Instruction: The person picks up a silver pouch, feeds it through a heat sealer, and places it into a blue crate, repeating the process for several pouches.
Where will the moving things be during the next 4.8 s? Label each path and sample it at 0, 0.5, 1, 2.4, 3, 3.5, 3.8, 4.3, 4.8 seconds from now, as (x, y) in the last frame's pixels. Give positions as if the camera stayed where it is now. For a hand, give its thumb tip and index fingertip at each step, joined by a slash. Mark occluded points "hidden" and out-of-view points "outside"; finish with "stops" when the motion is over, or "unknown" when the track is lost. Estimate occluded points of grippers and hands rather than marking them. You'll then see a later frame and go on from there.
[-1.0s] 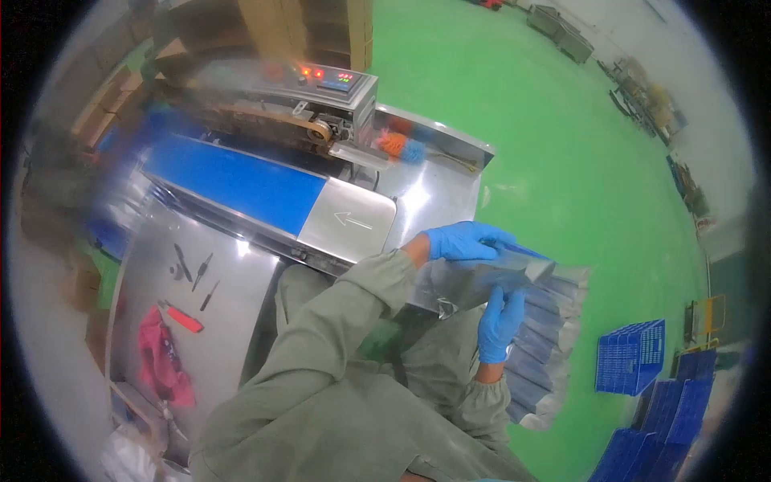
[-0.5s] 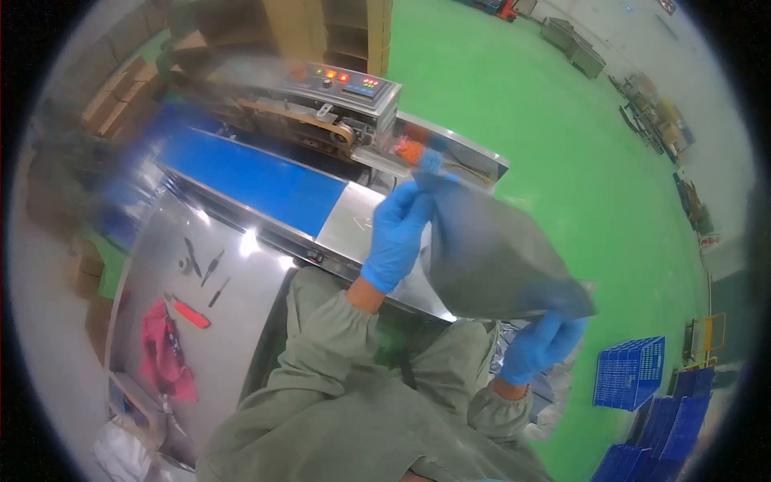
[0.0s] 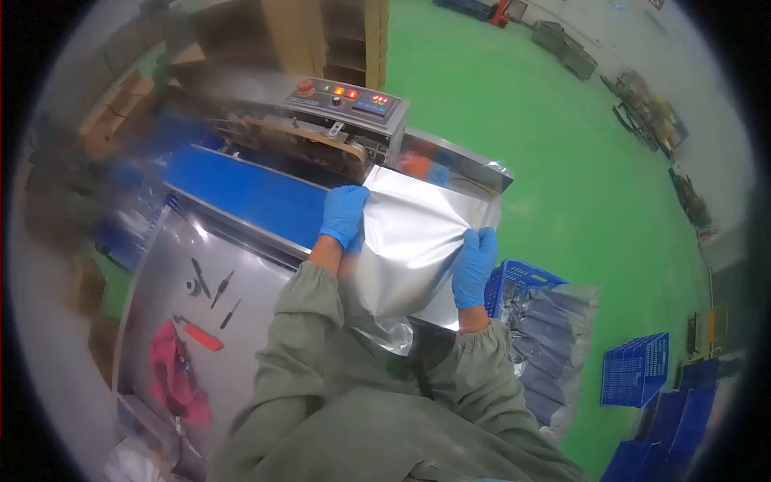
silver foil pouch: (410, 251) (367, 231) (304, 209) (173, 170) hidden hidden hidden hidden hidden
silver foil pouch: hidden hidden hidden (569, 271) (510, 286) (515, 300) (485, 254) (385, 244) (338, 225)
left hand: (363, 192)/(365, 197) (338, 175)/(339, 178) (273, 199)/(264, 186) (511, 282)/(507, 236) (487, 287)/(492, 260) (488, 299)/(500, 273) (427, 203)/(434, 216) (361, 187)/(364, 200) (312, 160)/(316, 173)
right hand: (472, 231)/(472, 242) (434, 204)/(433, 214) (514, 294)/(514, 295) (631, 244)/(626, 245) (572, 269)/(580, 243) (537, 283)/(534, 274) (555, 273)/(549, 267) (456, 226)/(454, 241) (431, 219)/(420, 220)

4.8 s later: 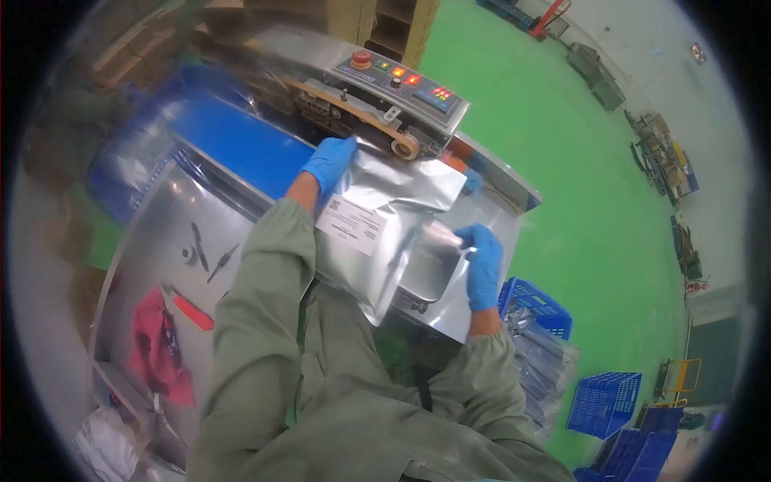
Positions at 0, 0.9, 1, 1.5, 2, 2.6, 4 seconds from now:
silver foil pouch: (379, 223) (335, 183) (335, 183) (335, 183) (335, 183) hidden hidden
silver foil pouch: hidden (545, 358) (556, 362) (603, 358) (542, 336) (582, 313) (322, 179)
left hand: (355, 141)/(354, 155) (344, 272)/(332, 239) (393, 282)/(388, 250) (537, 316)/(537, 260) (513, 298)/(506, 290) (503, 213)/(503, 216) (330, 264)/(309, 225)
right hand: (477, 236)/(464, 233) (567, 355)/(567, 359) (581, 348)/(580, 353) (630, 324)/(635, 327) (556, 331)/(558, 320) (588, 309)/(587, 304) (547, 386)/(559, 389)

